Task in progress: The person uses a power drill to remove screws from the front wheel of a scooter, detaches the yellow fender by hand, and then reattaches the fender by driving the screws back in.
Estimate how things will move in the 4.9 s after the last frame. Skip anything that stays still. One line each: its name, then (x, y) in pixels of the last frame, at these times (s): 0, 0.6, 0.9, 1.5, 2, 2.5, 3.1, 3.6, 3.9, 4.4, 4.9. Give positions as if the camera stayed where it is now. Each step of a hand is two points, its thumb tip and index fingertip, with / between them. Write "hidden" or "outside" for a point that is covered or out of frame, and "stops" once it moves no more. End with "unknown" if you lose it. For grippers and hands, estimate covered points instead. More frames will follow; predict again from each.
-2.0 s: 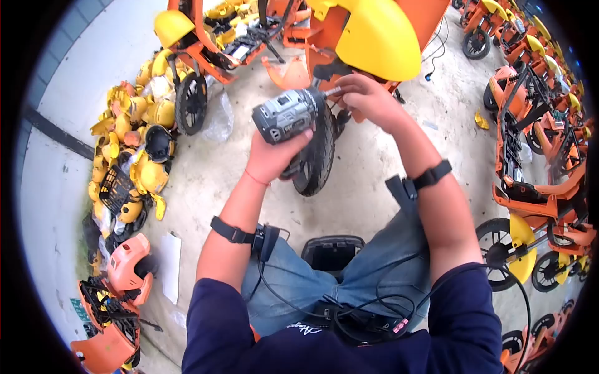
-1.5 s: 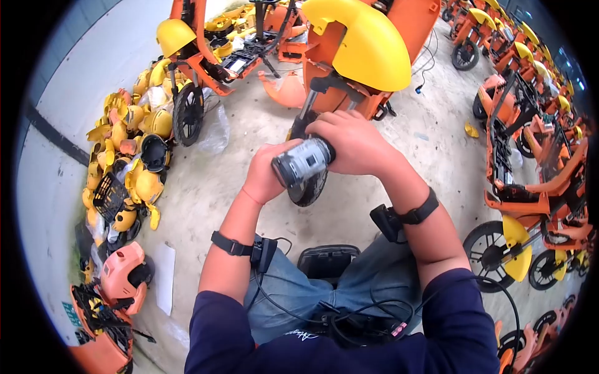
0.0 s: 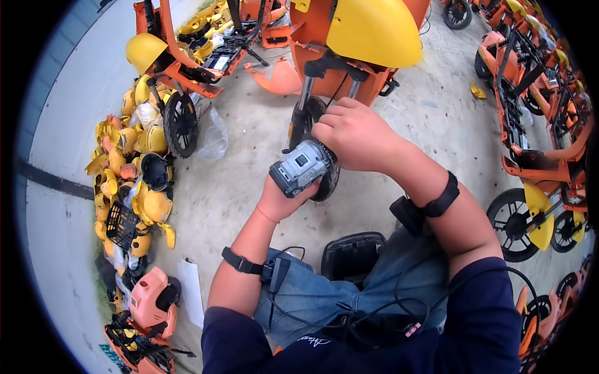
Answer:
grey cordless power drill: (302, 167) (321, 161) (326, 168) (323, 172) (335, 183) (335, 184) (335, 183) (338, 185) (337, 184) (340, 186) (346, 188)
left hand: (319, 183)/(317, 166) (344, 176)/(344, 162) (336, 172)/(332, 152) (328, 166)/(313, 142) (340, 173)/(325, 148) (331, 171)/(332, 149) (339, 174)/(325, 149) (340, 180)/(328, 152) (341, 179)/(329, 152) (342, 181)/(332, 155) (343, 185)/(342, 155)
right hand: (335, 145)/(331, 139) (352, 135)/(350, 130) (354, 133)/(350, 125) (337, 129)/(329, 121) (353, 142)/(349, 140) (351, 146)/(346, 142) (357, 146)/(358, 143) (363, 150)/(363, 147) (365, 152)/(362, 147) (370, 157)/(363, 148) (377, 162)/(371, 156)

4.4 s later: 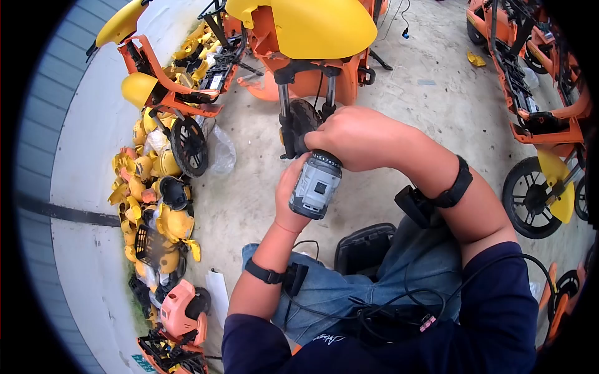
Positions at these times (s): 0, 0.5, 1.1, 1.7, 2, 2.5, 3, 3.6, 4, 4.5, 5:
grey cordless power drill: (316, 186) (322, 187) (325, 184) (283, 171) (243, 158) (195, 173) (197, 176) (190, 183) (186, 185) (200, 171) (203, 188)
yellow plastic front fender: (322, 26) (322, 26) (322, 26) (322, 26) (322, 26) outside (334, 105) (338, 108) (340, 106) (337, 103) (309, 91)
left hand: (323, 180)/(310, 156) (324, 183)/(314, 156) (324, 182)/(315, 156) (311, 168)/(294, 143) (296, 153)/(277, 130) (243, 156)/(241, 154) (240, 156)/(240, 157) (238, 156)/(238, 157) (237, 158)/(236, 156) (252, 151)/(247, 148) (268, 158)/(251, 137)
right hand: (336, 153)/(327, 145) (346, 157)/(338, 151) (349, 156)/(339, 151) (373, 84)/(356, 83) (365, 63)/(369, 60) (381, 7)/(360, 0) (389, 49)/(374, 53) (380, 129)/(370, 120) (377, 126)/(365, 117) (369, 119)/(357, 118) (283, 125)/(240, 100)

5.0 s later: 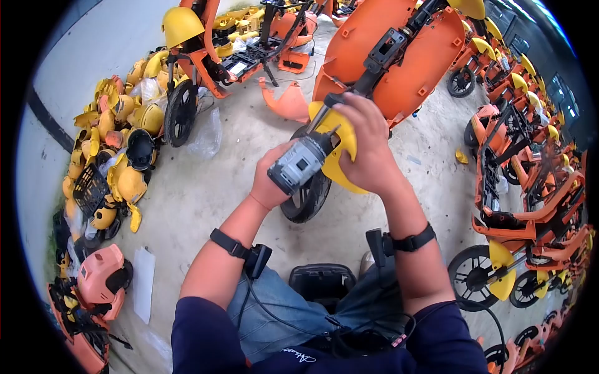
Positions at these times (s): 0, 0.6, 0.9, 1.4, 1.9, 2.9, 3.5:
grey cordless power drill: (299, 164) (325, 180) (337, 183) (340, 183) (243, 149) (272, 237) (263, 240)
yellow plastic front fender: (339, 150) (339, 150) (339, 150) (339, 150) (339, 150) (360, 151) (354, 148)
left hand: (306, 166)/(305, 140) (321, 188)/(322, 166) (326, 192)/(325, 171) (325, 195)/(324, 171) (252, 146)/(242, 148) (270, 232)/(268, 238) (331, 148)/(323, 136)
right hand: (350, 147)/(343, 108) (344, 163)/(344, 158) (349, 166)/(351, 162) (350, 174)/(348, 159) (381, 144)/(386, 147) (358, 163)/(372, 141) (357, 152)/(378, 139)

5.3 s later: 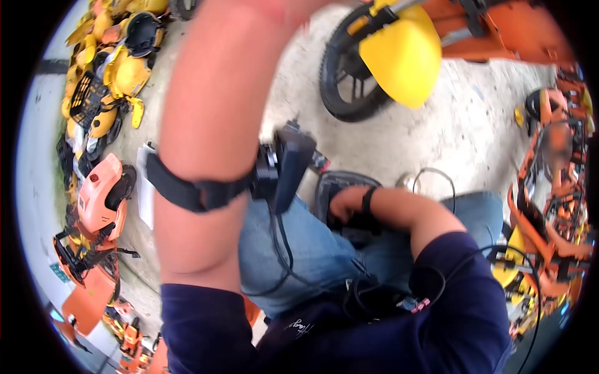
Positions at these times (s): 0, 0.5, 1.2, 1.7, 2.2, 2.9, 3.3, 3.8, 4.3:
grey cordless power drill: (295, 138) (295, 138) (295, 138) (295, 138) (292, 137) (287, 137) (322, 38) (401, 82) (410, 80)
small dark screw: hidden hidden hidden hidden (267, 26) (248, 27) outside outside outside

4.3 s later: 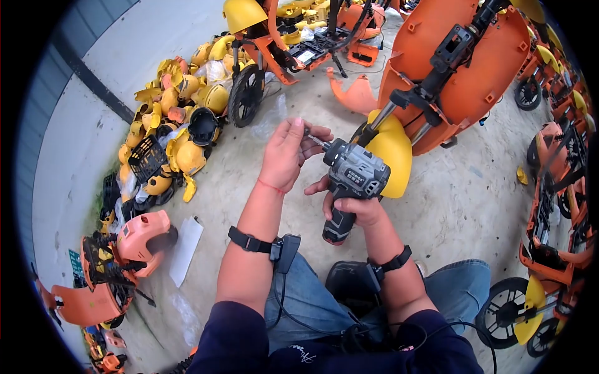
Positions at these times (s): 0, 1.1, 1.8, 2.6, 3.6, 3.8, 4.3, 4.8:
grey cordless power drill: (356, 171) (350, 172) (350, 171) (329, 154) (321, 152) (326, 155) (347, 134) (359, 143)
small dark screw: (306, 134) (313, 139) (319, 141) (370, 109) (374, 107) (382, 120) (362, 119) hidden
left hand: (296, 120)/(309, 127) (309, 125)/(316, 132) (313, 127)/(320, 136) (342, 200)/(353, 167) (353, 176)/(355, 150) (347, 179)/(355, 157) (337, 154)/(338, 141) (332, 155)/(333, 147)
right hand: (339, 204)/(325, 165) (341, 202)/(331, 173) (345, 201)/(335, 171) (336, 180)/(360, 137) (372, 151)/(359, 135) (358, 149)/(339, 151) (399, 124)/(395, 123) (378, 165)/(391, 130)

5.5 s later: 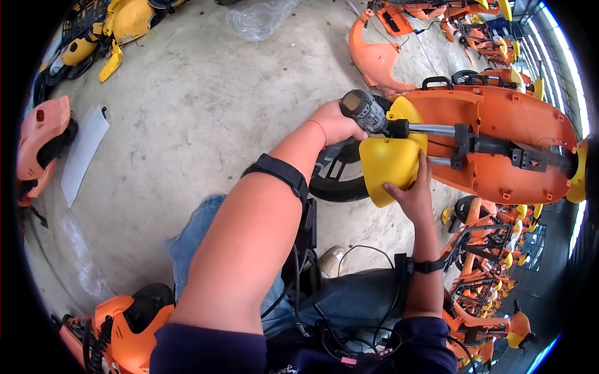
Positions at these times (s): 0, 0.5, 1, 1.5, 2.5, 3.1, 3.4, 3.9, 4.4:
grey cordless power drill: (363, 112) (366, 114) (365, 116) (362, 117) (367, 121) (367, 123) (370, 122) stops
yellow plastic front fender: (393, 161) (392, 160) (392, 162) (393, 161) (411, 173) (417, 176) (438, 186) stops
left hand: (363, 136)/(362, 122) (362, 138)/(362, 125) (363, 140)/(362, 128) (367, 140)/(363, 140) (368, 142)/(363, 141) (373, 141)/(365, 141) stops
right hand: (385, 185)/(423, 150) (386, 185)/(422, 151) (387, 185)/(423, 151) (388, 187)/(424, 151) (396, 194)/(426, 162) (395, 192)/(426, 162) (392, 184)/(384, 183) (330, 161)/(321, 165) (327, 165)/(319, 171)

